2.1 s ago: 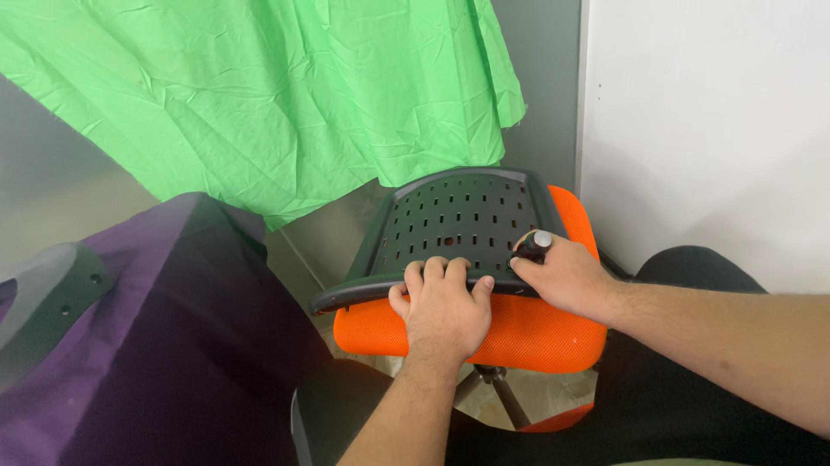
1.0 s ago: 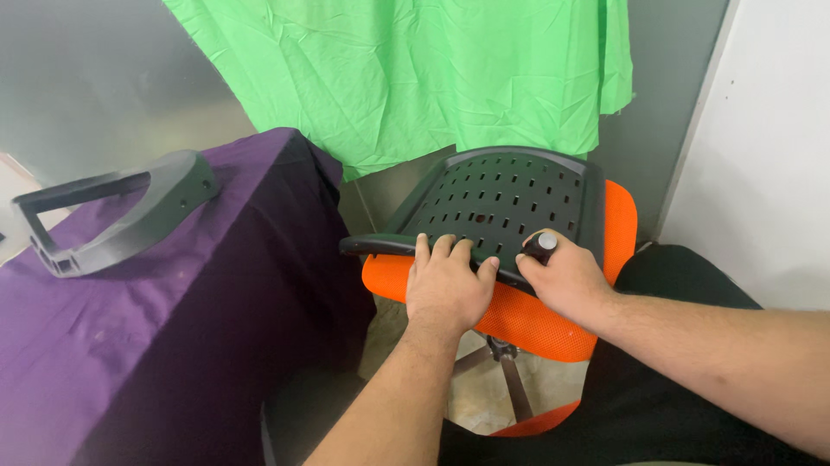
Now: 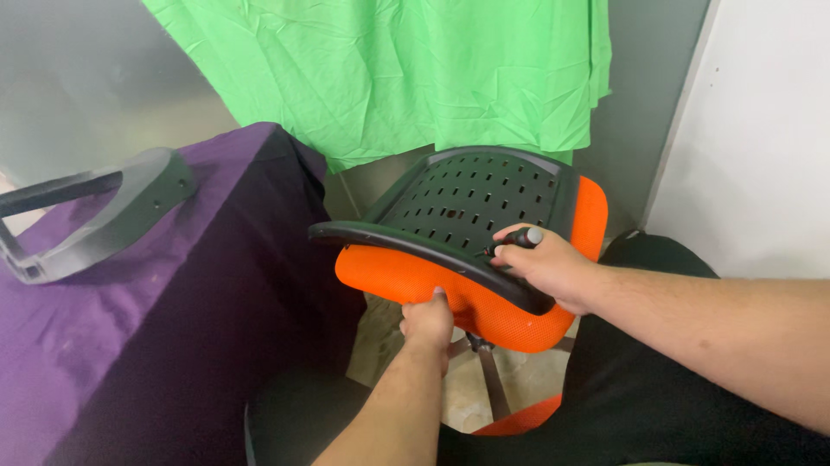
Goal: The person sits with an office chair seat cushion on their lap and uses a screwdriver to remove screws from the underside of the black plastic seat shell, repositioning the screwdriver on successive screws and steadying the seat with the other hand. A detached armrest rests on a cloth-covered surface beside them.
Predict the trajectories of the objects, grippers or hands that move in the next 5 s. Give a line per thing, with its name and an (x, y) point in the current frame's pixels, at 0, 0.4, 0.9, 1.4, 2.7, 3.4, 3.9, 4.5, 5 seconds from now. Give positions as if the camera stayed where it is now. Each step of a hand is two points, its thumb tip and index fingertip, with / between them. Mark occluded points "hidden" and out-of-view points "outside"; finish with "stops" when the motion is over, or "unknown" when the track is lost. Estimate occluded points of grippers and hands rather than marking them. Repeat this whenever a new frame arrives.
black and red screwdriver: (508, 242) (507, 253) (511, 259) (507, 262) (495, 260) (487, 231) (478, 224) (474, 228) (472, 229)
black perforated plastic chair shell: (463, 211) (452, 211) (443, 215) (442, 217) stops
office chair with orange mesh seat: (469, 302) (460, 296) (450, 298) (449, 302) (448, 324) (466, 333) (465, 339) stops
left hand: (438, 290)/(413, 302) (456, 303)/(443, 309) (451, 308)/(461, 309) (451, 317)/(460, 316) (436, 326)/(442, 320) (423, 258)/(423, 268) (434, 273)/(411, 268) stops
right hand: (498, 249)/(490, 241) (496, 263)/(485, 251) (503, 268)/(497, 257) (502, 272)/(493, 260) (491, 269)/(481, 261) (482, 225)/(486, 197) (468, 211)/(482, 179) (466, 218)/(473, 188) (466, 221)/(469, 191)

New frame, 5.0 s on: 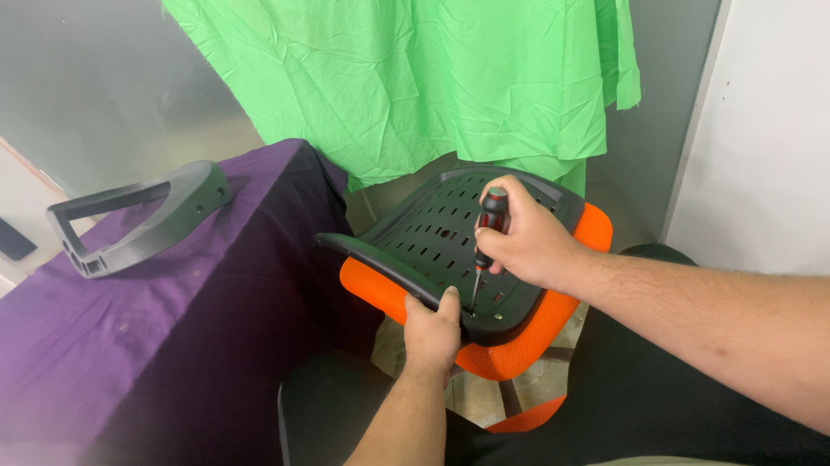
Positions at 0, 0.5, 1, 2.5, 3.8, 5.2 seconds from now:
left hand: (453, 290)/(429, 284) (457, 293)/(426, 285) (471, 289)/(410, 295) (476, 256)/(480, 252) stops
right hand: (479, 236)/(482, 206) (461, 226)/(452, 198) (463, 209)/(447, 190) (463, 201)/(445, 193) (469, 202)/(452, 192) (482, 197)/(460, 185)

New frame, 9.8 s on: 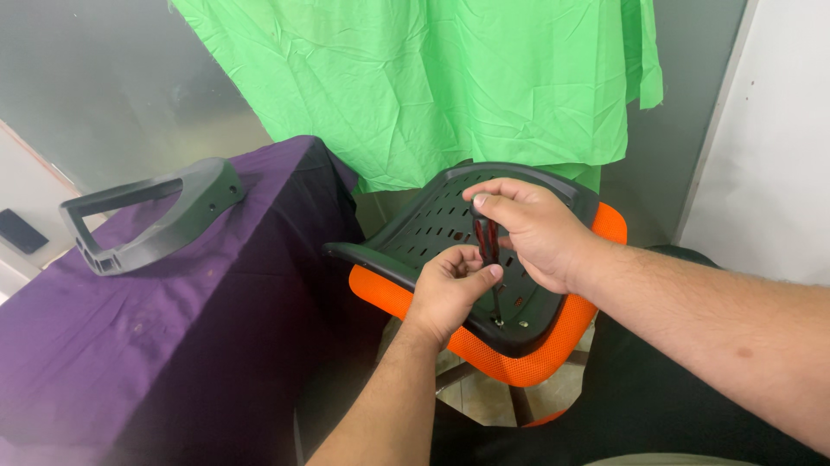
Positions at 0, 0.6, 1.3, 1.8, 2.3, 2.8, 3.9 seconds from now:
left hand: (496, 268)/(493, 261) (492, 267)/(497, 258) (493, 268)/(498, 256) (494, 267)/(499, 258) (496, 269)/(497, 261) (496, 270)/(496, 261) (494, 322)/(488, 305)
right hand: (481, 198)/(465, 200) (493, 192)/(472, 197) (492, 196)/(470, 196) (496, 192)/(474, 193) (488, 199)/(471, 192) (483, 202)/(467, 195) (470, 211)/(449, 203)

